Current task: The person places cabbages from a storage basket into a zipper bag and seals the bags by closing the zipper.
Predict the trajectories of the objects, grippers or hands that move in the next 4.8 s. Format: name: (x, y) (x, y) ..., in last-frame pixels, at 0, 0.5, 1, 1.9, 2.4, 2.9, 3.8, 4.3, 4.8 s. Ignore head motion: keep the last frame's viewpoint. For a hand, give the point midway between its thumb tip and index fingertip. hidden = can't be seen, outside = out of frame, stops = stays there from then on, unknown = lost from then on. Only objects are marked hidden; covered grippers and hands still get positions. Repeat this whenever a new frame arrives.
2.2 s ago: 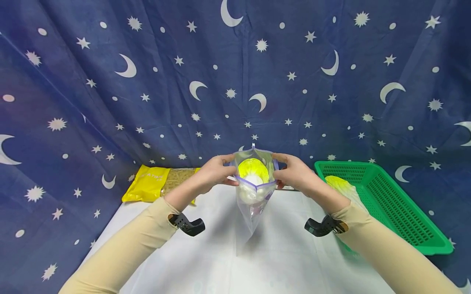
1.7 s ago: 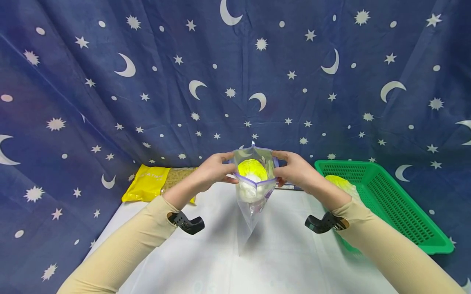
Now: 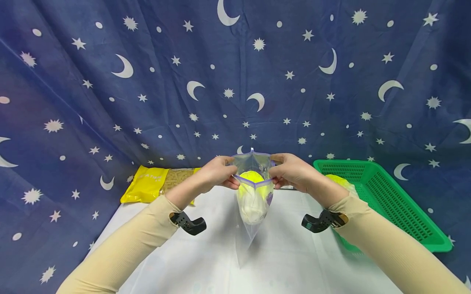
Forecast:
clear zipper bag with purple seal: (253, 200) (254, 196) (254, 194) (251, 196) (238, 193) (227, 200) (232, 203) (236, 204) (238, 208)
yellow and white napa cabbage: (253, 196) (252, 192) (253, 193) (247, 207) (227, 207) (211, 211) (213, 212) (214, 212) (214, 217)
left hand: (235, 166) (235, 163) (235, 161) (232, 157) (227, 154) (226, 161) (239, 172) (242, 177) (246, 181)
right hand: (269, 167) (270, 164) (271, 158) (269, 162) (264, 168) (256, 180) (266, 188) (269, 192) (271, 194)

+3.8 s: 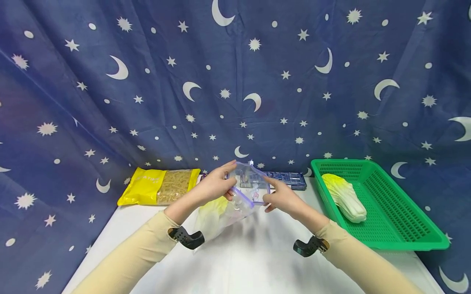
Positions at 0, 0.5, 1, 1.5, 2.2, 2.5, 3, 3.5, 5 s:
clear zipper bag with purple seal: (230, 204) (233, 205) (236, 209) (238, 211) stops
left hand: (236, 173) (239, 177) (243, 182) (246, 184) (249, 188) stops
right hand: (263, 189) (267, 192) (269, 194) (270, 196) (288, 182) (310, 170) (335, 170) (353, 180) (352, 196)

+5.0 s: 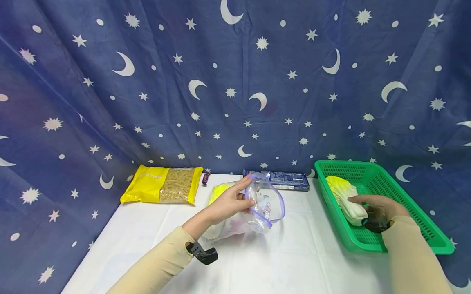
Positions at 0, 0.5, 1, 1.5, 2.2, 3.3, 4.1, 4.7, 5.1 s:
yellow and white napa cabbage: (347, 199) (346, 200) (347, 202) (346, 200) (353, 195) (350, 170) (310, 177) (288, 191) (283, 197)
right hand: (355, 198) (356, 199) (355, 202) (357, 200) (360, 198) (357, 172) (316, 178) (294, 195) (288, 200)

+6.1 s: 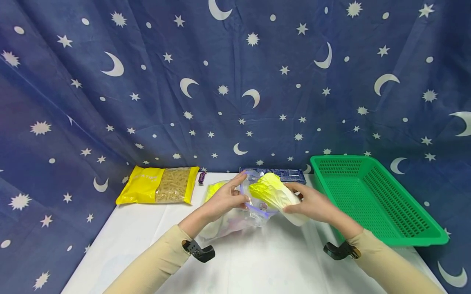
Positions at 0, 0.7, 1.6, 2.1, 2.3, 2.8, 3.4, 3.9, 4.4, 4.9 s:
yellow and white napa cabbage: (278, 196) (270, 200) (265, 196) (262, 195) (262, 195) (263, 195) (261, 192) stops
left hand: (247, 186) (249, 184) (253, 189) stops
right hand: (282, 197) (273, 203) (267, 194) stops

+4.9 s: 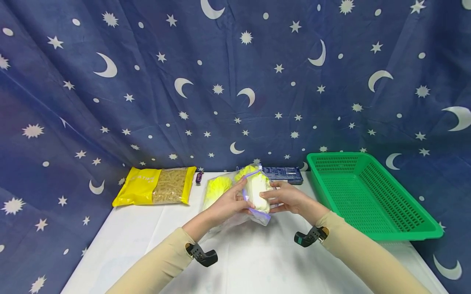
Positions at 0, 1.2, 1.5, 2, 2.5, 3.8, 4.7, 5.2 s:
clear zipper bag with purple seal: (237, 203) (240, 202) (240, 202) (237, 200) (231, 198) (239, 191) (242, 189) (245, 190)
yellow and white napa cabbage: (214, 203) (214, 203) (214, 203) (210, 204) (208, 214) (223, 208) (232, 208) (239, 211)
yellow and white napa cabbage: (255, 189) (252, 193) (252, 193) (249, 191) (242, 188) (245, 185) (245, 187) (246, 191)
left hand: (249, 190) (247, 188) (246, 188) (240, 182) (232, 175) (226, 161) stops
right hand: (264, 190) (277, 195) (271, 202) (267, 195) (265, 186) (266, 165) (266, 157) (265, 156)

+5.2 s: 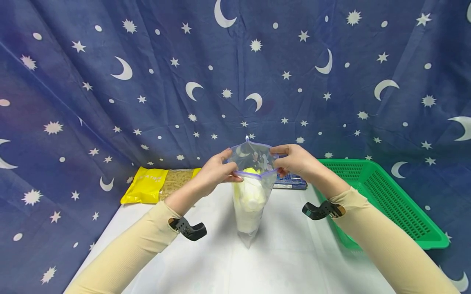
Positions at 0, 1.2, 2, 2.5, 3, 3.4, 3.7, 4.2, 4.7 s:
clear zipper bag with purple seal: (251, 192) (254, 196) (255, 196) (256, 196) (257, 197) (258, 195) (259, 193) stops
yellow and white napa cabbage: (245, 211) (252, 216) (252, 216) (252, 216) (254, 216) (252, 214) (253, 214) (255, 211) (259, 214)
yellow and white napa cabbage: (252, 192) (257, 202) (257, 202) (257, 202) (258, 203) (261, 201) (262, 196) (263, 192) (266, 192)
left hand: (234, 159) (238, 167) (241, 164) (244, 146) (247, 146) (238, 151) (230, 152) (220, 157) (222, 164)
right hand: (271, 159) (269, 162) (260, 190) (263, 194) (266, 196) (277, 187) (288, 180) (293, 166) (297, 161)

